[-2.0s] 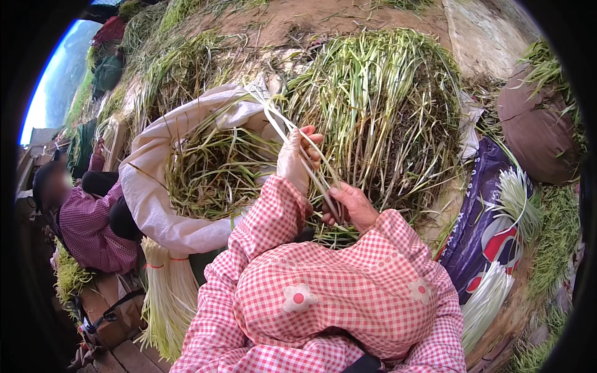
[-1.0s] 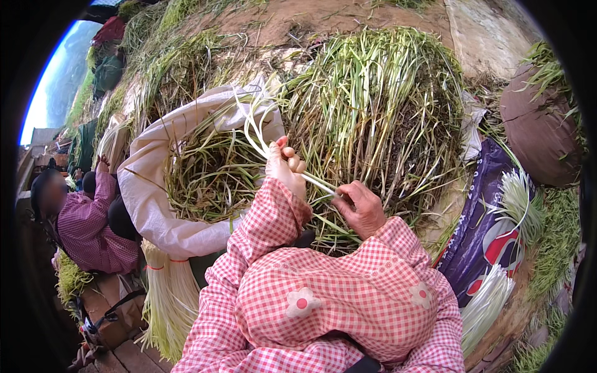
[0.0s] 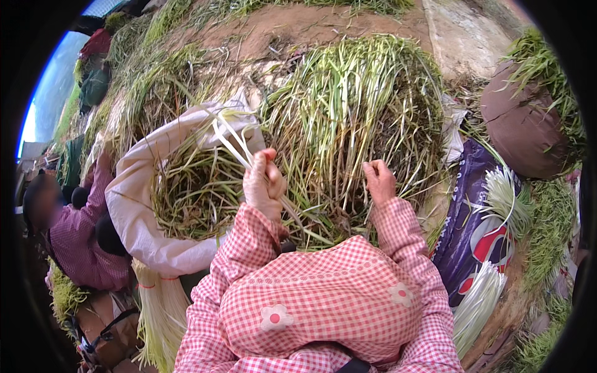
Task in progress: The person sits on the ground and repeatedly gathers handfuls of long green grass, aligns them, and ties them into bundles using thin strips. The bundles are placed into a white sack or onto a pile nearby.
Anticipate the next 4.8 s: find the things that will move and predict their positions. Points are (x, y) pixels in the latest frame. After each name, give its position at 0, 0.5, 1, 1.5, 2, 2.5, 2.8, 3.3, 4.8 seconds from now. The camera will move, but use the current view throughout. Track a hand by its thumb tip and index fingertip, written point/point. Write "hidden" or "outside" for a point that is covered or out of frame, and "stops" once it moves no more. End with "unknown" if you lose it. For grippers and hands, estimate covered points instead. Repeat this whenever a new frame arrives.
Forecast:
bunch of peeled white stalks: (256, 170) (255, 170) (247, 172) (242, 173) (251, 173) (268, 172) (272, 176) (262, 176) (297, 187)
handful of unpeeled green stalks: hidden hidden (356, 127) (351, 127) (383, 117) (367, 144) (367, 144) hidden hidden
long green stalk: hidden hidden hidden hidden hidden hidden (388, 141) (348, 175) (322, 179)
left hand: (258, 154)/(271, 153) (264, 159)/(273, 160) (255, 163)/(265, 162) (252, 167)/(262, 166) (259, 164)/(267, 164) (276, 165)/(288, 174) (281, 167)/(292, 173) (275, 169)/(283, 181) (320, 194)/(312, 188)
right hand: (365, 163)/(369, 172) (331, 206)/(336, 204) (341, 167)/(358, 159) (327, 157)/(352, 153) (372, 166)/(382, 155) (375, 191)/(374, 186) (383, 153)/(385, 158) (339, 226)/(337, 226) (327, 184)/(322, 186)

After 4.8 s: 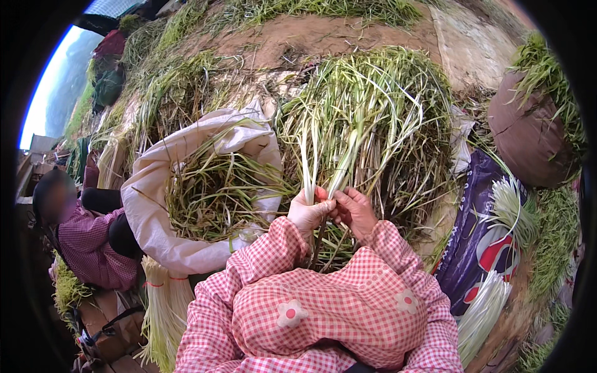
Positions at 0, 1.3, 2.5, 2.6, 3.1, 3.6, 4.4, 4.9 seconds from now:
bunch of peeled white stalks: (310, 194) (314, 196) (289, 180) (267, 173) (220, 167) (254, 164) (306, 191) (290, 193)
long green stalk: (334, 186) (340, 189) (309, 185) (290, 178) (248, 173) (275, 182) hidden hidden
left hand: (332, 201)/(325, 195) (335, 198)/(330, 193) (308, 176)/(307, 174) (284, 164)/(285, 166) (227, 153)/(234, 154) (256, 152)/(265, 151) (311, 179)/(327, 183) (303, 188)/(308, 185)
right hand: (339, 192)/(334, 194) (345, 199)/(339, 196) (348, 218)/(348, 215) (364, 224)/(365, 222) (414, 264)/(421, 257) (319, 231)/(311, 231) (332, 238)/(329, 238) (378, 183)/(379, 180)

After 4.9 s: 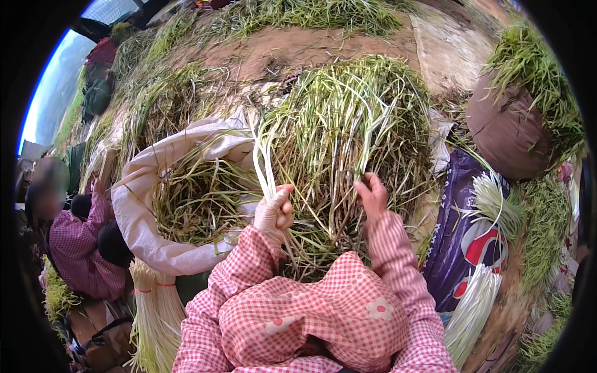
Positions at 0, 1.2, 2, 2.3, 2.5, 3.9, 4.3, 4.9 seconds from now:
bunch of peeled white stalks: (271, 194) (282, 200) (289, 203) (258, 195) (238, 190) (233, 184) (255, 188) (258, 187)
long green stalk: (361, 168) (297, 201) (305, 202) (277, 202) (266, 196) (265, 201) (289, 205) hidden
left hand: (284, 189)/(289, 187) (298, 195)/(298, 193) (303, 202)/(308, 199) (272, 189)/(278, 185) (245, 178)/(251, 175) (235, 172)/(245, 175) (253, 175)/(266, 176) (253, 172)/(268, 175)
right hand: (358, 183)/(358, 181) (352, 209)/(353, 207) (345, 188)/(342, 176) (328, 228)/(329, 231) (371, 237)/(372, 241) (354, 252)/(353, 253) (319, 230)/(312, 225) (290, 238)/(283, 233)

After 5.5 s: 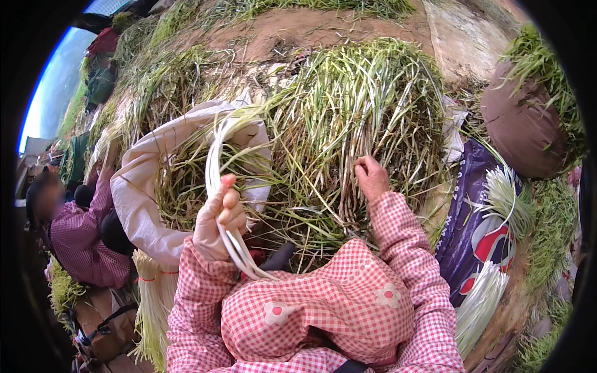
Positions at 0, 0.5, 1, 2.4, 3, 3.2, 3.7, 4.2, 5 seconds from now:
bunch of peeled white stalks: (215, 194) (214, 188) (215, 186) (233, 178) (310, 172) (310, 175) (241, 156) (267, 166) (282, 175)
long green stalk: hidden hidden hidden (401, 121) (333, 181) (334, 187) (282, 165) (297, 185) (307, 198)
left hand: (217, 187)/(229, 178) (217, 180)/(229, 168) (220, 175)/(229, 164) (241, 174)/(252, 168) (334, 175)/(328, 168) (332, 177)/(327, 174) (257, 140)/(261, 140) (278, 159)/(288, 151) (297, 168)/(303, 166)
right hand: (359, 167)/(358, 167) (308, 243)/(303, 227) (307, 198)/(309, 186) (393, 135)/(392, 134) (335, 207)/(331, 197) (337, 189)/(335, 186) (391, 251)/(393, 251) (348, 190)/(349, 193) (319, 210)/(316, 209)

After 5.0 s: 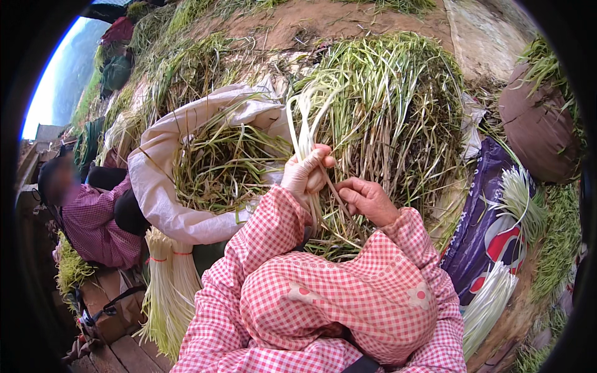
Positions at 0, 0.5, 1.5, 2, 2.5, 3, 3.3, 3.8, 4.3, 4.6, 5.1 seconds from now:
bunch of peeled white stalks: (305, 157) (298, 156) (315, 168) (300, 160) (324, 171) (322, 172) (292, 158) (272, 153) (280, 153) stops
left hand: (321, 151)/(326, 150) (310, 149)/(318, 146) (333, 166)/(332, 164) (315, 153)/(318, 153) (341, 177)/(339, 168) (341, 178)/(339, 170) (309, 147)/(311, 149) (273, 139)/(282, 139) (281, 140)/(293, 138) stops
right hand: (340, 194)/(336, 193) (340, 198)/(340, 199) (375, 175)/(372, 172) (362, 193)/(361, 191) (339, 156)/(342, 154) (344, 158)/(347, 158) (368, 176)/(366, 176) (345, 227)/(348, 230) (331, 205)/(335, 204) (325, 214)/(324, 216) (331, 201)/(331, 204)

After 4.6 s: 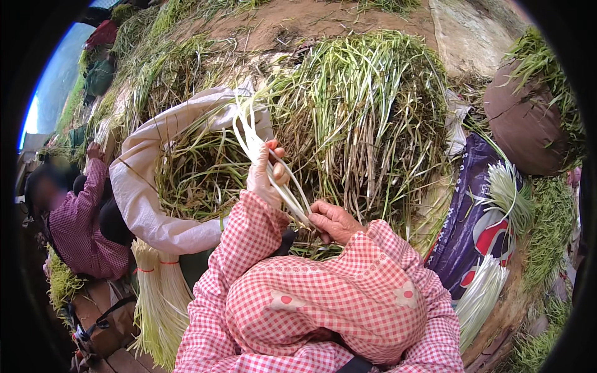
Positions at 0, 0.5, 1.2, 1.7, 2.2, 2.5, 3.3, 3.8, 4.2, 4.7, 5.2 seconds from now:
bunch of peeled white stalks: (263, 159) (265, 161) (262, 161) (267, 164) (266, 160) (253, 163) (259, 165) (265, 165) (286, 171) (276, 171) (286, 175)
long green stalk: hidden hidden hidden hidden hidden hidden (374, 130) (348, 149) (307, 172) (298, 167) (309, 170)
left hand: (261, 146)/(273, 143) (263, 145)/(276, 145) (258, 147)/(270, 148) (266, 151)/(277, 150) (264, 148)/(278, 146) (259, 148)/(273, 147) (269, 155)/(282, 155) (284, 156)/(289, 158) (312, 172)/(309, 168) (299, 164)/(297, 164) (305, 168)/(310, 171)
right hand: (311, 217)/(310, 219) (316, 204)/(316, 208) (312, 210)/(313, 213) (309, 208)/(310, 211) (302, 212)/(304, 207) (365, 158)/(363, 162) (371, 137)/(371, 137) (343, 163)/(350, 166) (317, 195)/(319, 187) (330, 179)/(332, 181) (316, 178)/(318, 171)

